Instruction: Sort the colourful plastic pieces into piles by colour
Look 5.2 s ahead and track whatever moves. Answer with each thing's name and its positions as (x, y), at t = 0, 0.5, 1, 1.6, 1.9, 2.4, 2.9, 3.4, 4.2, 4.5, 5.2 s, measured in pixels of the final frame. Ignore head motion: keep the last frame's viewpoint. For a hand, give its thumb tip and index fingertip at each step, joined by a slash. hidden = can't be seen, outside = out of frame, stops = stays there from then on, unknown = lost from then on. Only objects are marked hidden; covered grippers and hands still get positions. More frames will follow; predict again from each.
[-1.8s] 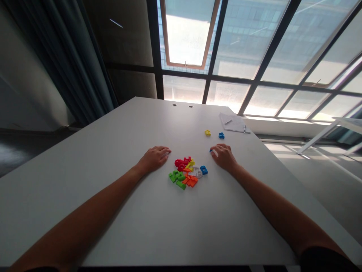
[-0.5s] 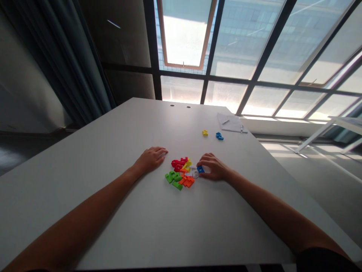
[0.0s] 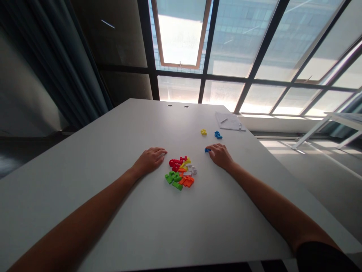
blue plastic piece: (208, 150) (220, 143) (221, 138) (219, 138) (219, 138) (219, 138) (219, 138) (219, 138) (219, 138) (219, 138) hidden
yellow plastic piece: (187, 162) (187, 162) (187, 162) (187, 162) (198, 152) (202, 140) (202, 137) stops
yellow plastic piece: (184, 167) (184, 167) (184, 167) (184, 167) (184, 167) (184, 167) (184, 167) (184, 167) (183, 167) (191, 161) (206, 145)
right hand: (210, 151)/(206, 149) (221, 146)/(219, 142) (218, 145)/(222, 139) (193, 165)/(187, 163) (200, 155)/(197, 155) (199, 149)/(199, 142) (201, 144)/(201, 139) (199, 142)/(201, 136) (189, 167)/(181, 169) (195, 158)/(189, 160) (206, 143)/(208, 144)

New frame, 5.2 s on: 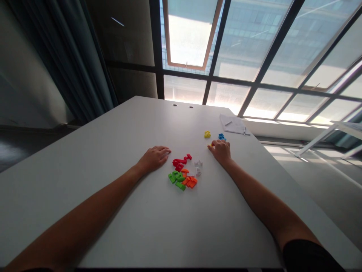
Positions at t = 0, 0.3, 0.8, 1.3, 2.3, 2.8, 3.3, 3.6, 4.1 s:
yellow plastic piece: (209, 147) (212, 141) (211, 140) (211, 139) (211, 142) (210, 141) stops
right hand: (210, 145)/(211, 146) (213, 141)/(213, 142) (213, 141)/(212, 139) (215, 139)/(212, 139) (208, 141)/(210, 141) (213, 141)/(212, 140) (212, 142)/(211, 139) (211, 142)/(210, 139) (206, 150)/(202, 152)

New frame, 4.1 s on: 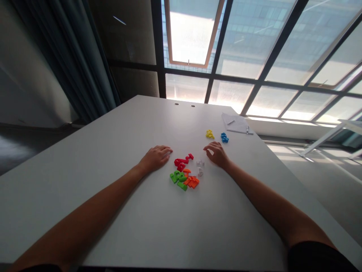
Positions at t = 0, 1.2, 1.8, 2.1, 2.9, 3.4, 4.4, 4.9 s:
white plastic piece: (200, 163) (225, 153) stops
white plastic piece: (200, 172) (200, 172) (199, 172) (213, 161) (227, 154) stops
right hand: (207, 150)/(204, 151) (225, 154)/(224, 148) (200, 177)/(195, 173) (213, 163)/(210, 159) (226, 153)/(227, 148) (228, 155)/(224, 149) (220, 157)/(217, 156) (224, 153)/(222, 146)

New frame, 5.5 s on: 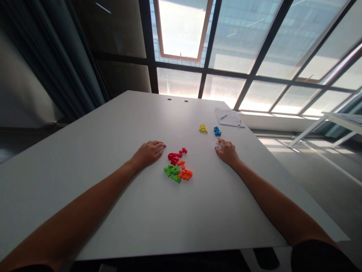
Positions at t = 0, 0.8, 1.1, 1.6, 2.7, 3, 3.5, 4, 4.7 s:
orange plastic piece: (189, 173) (189, 173) (189, 173) (195, 160) (198, 148) stops
orange plastic piece: (186, 177) (186, 177) (186, 177) (198, 163) (202, 153) (203, 154) (201, 153) stops
orange plastic piece: (181, 175) (181, 175) (181, 175) (181, 175) (181, 175) (181, 175) (181, 175) (182, 174) (209, 159)
right hand: (217, 148)/(217, 139) (222, 148)/(219, 137) (200, 169)/(193, 169) (199, 163)/(192, 162) (203, 156)/(200, 155) (201, 155)/(200, 154) (202, 154)/(199, 151) (189, 174)/(183, 174) (211, 159)/(208, 160)

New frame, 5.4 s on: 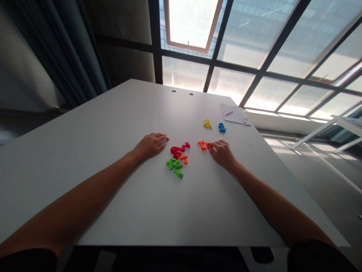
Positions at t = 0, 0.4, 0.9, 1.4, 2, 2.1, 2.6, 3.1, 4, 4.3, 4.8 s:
orange plastic piece: (184, 159) (184, 159) (184, 159) (184, 159) (184, 159) (184, 159) (190, 157) (195, 147) (197, 142) stops
right hand: (210, 147)/(207, 146) (205, 150)/(205, 146) (210, 149)/(207, 147) (212, 148)/(206, 147) (208, 145)/(205, 142) (207, 145)/(204, 142) (191, 165)/(186, 163) (197, 152)/(193, 151) (199, 148)/(193, 137) (203, 149)/(195, 137) (194, 149)/(187, 143)

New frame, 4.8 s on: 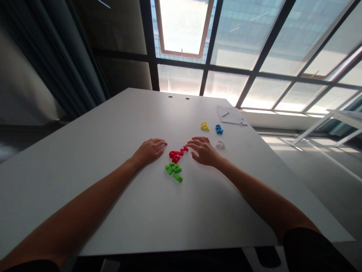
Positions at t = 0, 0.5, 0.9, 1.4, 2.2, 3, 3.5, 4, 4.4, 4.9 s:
small red plastic piece: (184, 149) (182, 146) (180, 126) (183, 122) stops
long red plastic piece: (179, 153) (179, 153) (179, 153) (179, 153) (179, 149) (182, 125) stops
rounded red plastic piece: (172, 154) (172, 154) (172, 154) (172, 154) (172, 154) (172, 154) (172, 155) (179, 138) (179, 128) (181, 127)
right hand: (193, 152)/(185, 146) (189, 154)/(181, 147) (182, 135)/(178, 129) (185, 134)/(179, 127) (189, 154)/(178, 151) (188, 131)/(180, 123) (181, 153)/(170, 157) (185, 143)/(176, 140) (184, 133)/(177, 131) (186, 129)/(180, 127)

